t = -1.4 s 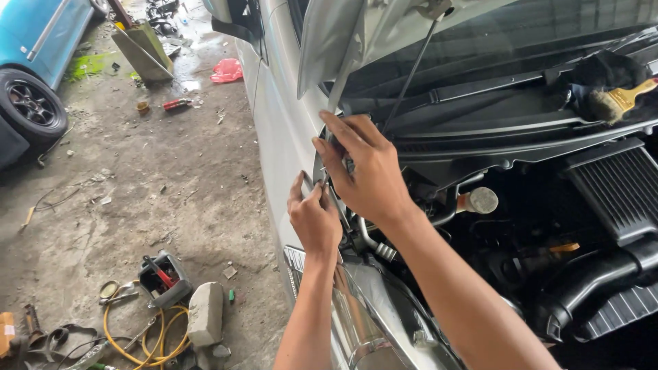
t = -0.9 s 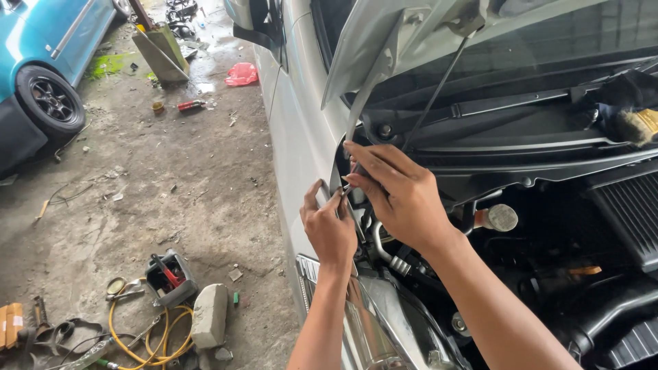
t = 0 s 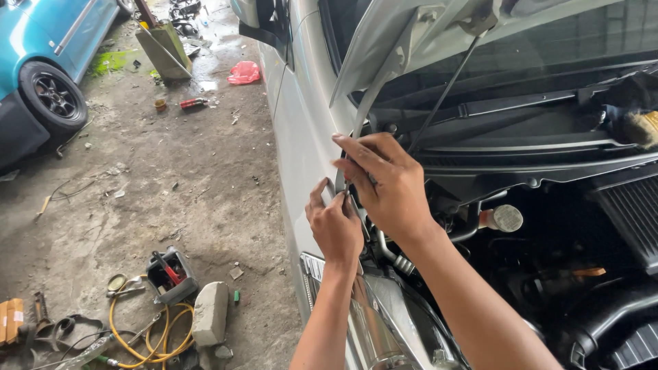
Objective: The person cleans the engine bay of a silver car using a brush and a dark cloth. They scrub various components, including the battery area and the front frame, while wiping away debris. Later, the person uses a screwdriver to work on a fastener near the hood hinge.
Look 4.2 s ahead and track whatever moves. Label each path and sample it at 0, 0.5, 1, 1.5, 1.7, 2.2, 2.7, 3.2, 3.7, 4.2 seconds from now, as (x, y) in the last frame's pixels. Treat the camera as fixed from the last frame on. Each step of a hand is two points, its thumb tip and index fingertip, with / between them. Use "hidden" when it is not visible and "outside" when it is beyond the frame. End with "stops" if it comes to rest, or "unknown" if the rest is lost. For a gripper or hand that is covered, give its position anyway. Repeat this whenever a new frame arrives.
red and black screwdriver: (351, 173) (354, 171) (356, 168) (355, 172) (355, 174) (356, 174) (357, 175) (357, 177) (354, 189) (362, 182)
right hand: (341, 160)/(337, 139) (355, 148)/(341, 132) (344, 162)/(346, 140) (348, 157)/(331, 136) (334, 169)/(333, 148) (363, 158)/(345, 132) (362, 160)/(354, 139) (354, 164)/(357, 138) (345, 180)/(337, 149) (350, 176)/(355, 149)

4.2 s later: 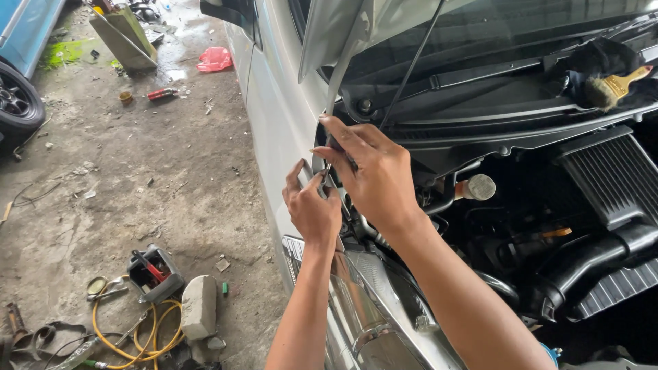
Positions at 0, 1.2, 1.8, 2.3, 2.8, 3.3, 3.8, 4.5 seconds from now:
red and black screwdriver: (333, 154) (375, 204) (370, 210) (366, 205) (365, 207) (364, 204) (366, 208) (369, 218)
left hand: (327, 191)/(323, 176) (349, 233)/(347, 220) stops
right hand: (321, 149)/(323, 121) (383, 199)/(384, 157) (362, 198)/(367, 170) (377, 191)/(364, 162) (357, 200)/(362, 169) (373, 193)/(358, 166) (364, 202)/(358, 172) (363, 213)/(365, 182)

